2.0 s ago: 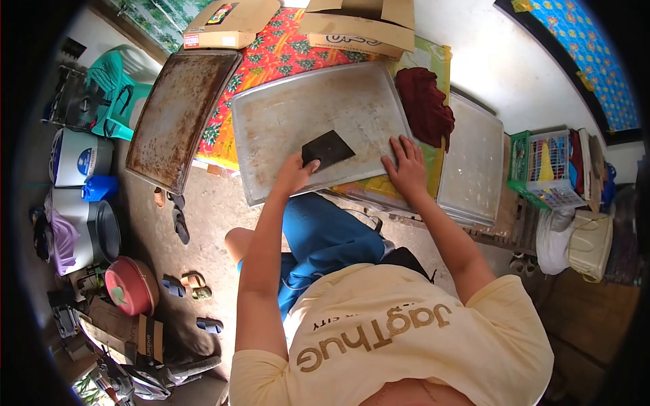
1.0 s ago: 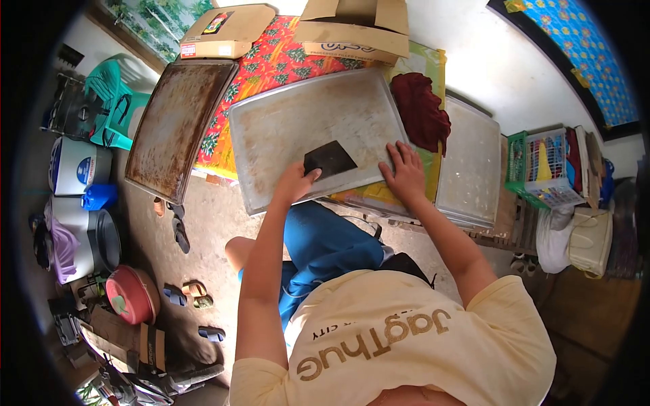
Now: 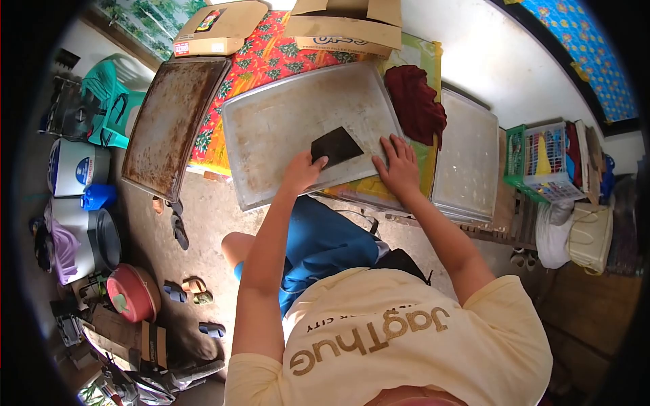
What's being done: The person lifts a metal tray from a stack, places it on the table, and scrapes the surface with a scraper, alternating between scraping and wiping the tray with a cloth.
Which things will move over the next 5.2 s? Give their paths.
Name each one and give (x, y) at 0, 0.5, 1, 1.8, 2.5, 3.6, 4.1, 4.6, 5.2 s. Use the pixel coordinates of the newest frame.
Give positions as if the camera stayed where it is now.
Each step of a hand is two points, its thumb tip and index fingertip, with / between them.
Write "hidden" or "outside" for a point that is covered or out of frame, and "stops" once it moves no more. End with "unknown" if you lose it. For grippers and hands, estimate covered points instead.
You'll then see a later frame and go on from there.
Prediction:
black flat scraper: (336, 147) (343, 152) (341, 146) (345, 152) (344, 160) (322, 157) (319, 161) (314, 153) (317, 151)
silver metal tray: (307, 130) (309, 130) (310, 130) (316, 131) (309, 133) (296, 139) (294, 130) (298, 135) (295, 138)
left hand: (327, 162)/(322, 161) (330, 159)/(325, 159) (333, 161)/(327, 162) (337, 165)/(333, 163) (334, 169)/(328, 166) (321, 174)/(317, 172) (322, 181)/(318, 176) (314, 169)/(307, 164) (316, 167)/(307, 166)
right hand: (376, 159)/(385, 139) (378, 157)/(384, 138) (379, 157)/(385, 139) (387, 155)/(390, 141) (386, 165)/(388, 151) (383, 165)/(384, 152) (387, 161)/(387, 146) (383, 164)/(385, 151) (383, 165)/(384, 152)

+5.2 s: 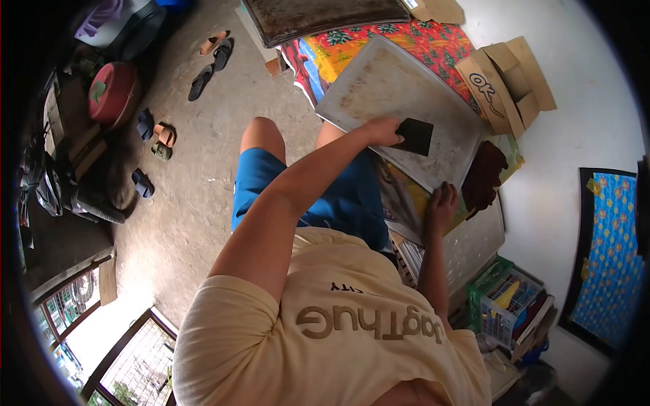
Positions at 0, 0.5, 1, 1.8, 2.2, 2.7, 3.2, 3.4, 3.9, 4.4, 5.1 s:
black flat scraper: (413, 136) (407, 144) (406, 134) (412, 137) (424, 143) (425, 151) (427, 150) (427, 150) (428, 151) (427, 157) (387, 128)
silver metal tray: (403, 112) (405, 107) (412, 109) (414, 111) stops
left hand: (403, 145)/(393, 137) (395, 140)/(389, 130) (393, 133)/(385, 127) (398, 140)/(390, 134) (412, 144)/(404, 140) (413, 150)/(408, 146) (415, 150)/(408, 147) (415, 151)/(409, 147) (414, 152)/(409, 148) (415, 153)/(410, 149) (374, 130)/(367, 124)

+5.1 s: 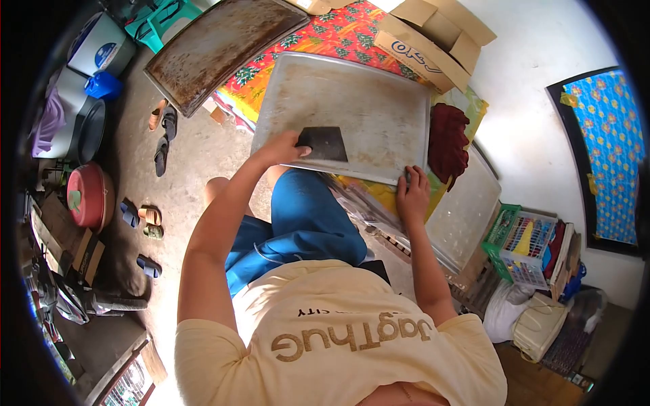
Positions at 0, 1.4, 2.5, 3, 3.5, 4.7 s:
black flat scraper: (323, 143) (369, 121) (259, 123) (269, 129) (258, 136) (249, 143)
left hand: (310, 152)/(303, 148) (362, 134)/(350, 135) (259, 137)/(248, 144) (271, 145)/(258, 151) (258, 152)/(248, 160) (246, 163)/(235, 168)
right hand: (403, 179)/(410, 168) (404, 179)/(410, 168) (404, 179)/(409, 169) (355, 160)/(362, 143) (292, 170)/(294, 147) (305, 169)/(308, 151)

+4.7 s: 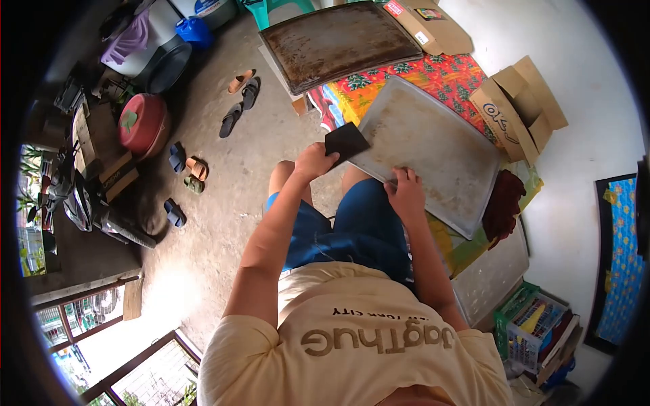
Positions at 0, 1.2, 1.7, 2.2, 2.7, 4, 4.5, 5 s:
black flat scraper: (346, 142) (317, 172) (327, 170) (352, 155) (391, 125) (474, 155) (437, 117) (448, 92)
left hand: (338, 157)/(324, 158) (334, 174)/(333, 178) (343, 177)/(341, 178) (352, 165)/(340, 166) (382, 138)/(368, 136) (460, 164)/(448, 158) (433, 127)/(423, 133) (446, 100)/(442, 107)
right hand: (387, 185)/(395, 170) (317, 171)/(322, 147) (328, 164)/(335, 143) (366, 161)/(376, 144) (409, 164)/(421, 152) (450, 189)/(464, 179) (503, 187)/(520, 186) (503, 187)/(514, 184)

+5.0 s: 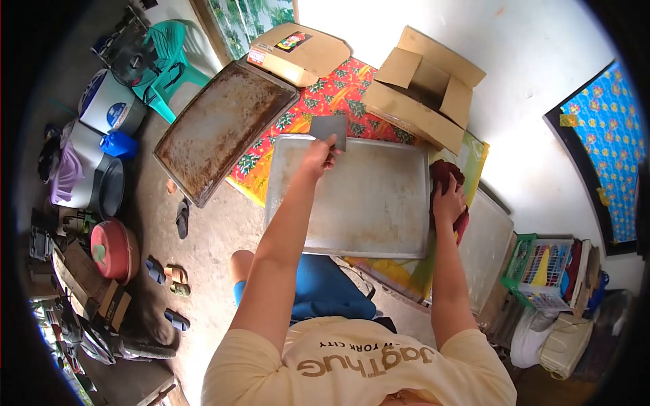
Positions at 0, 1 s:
dark red cloth: (448, 193) (426, 184)
left hand: (335, 135)/(335, 144) (262, 227)/(251, 217)
right hand: (440, 184)/(452, 173) (418, 176)/(428, 163)

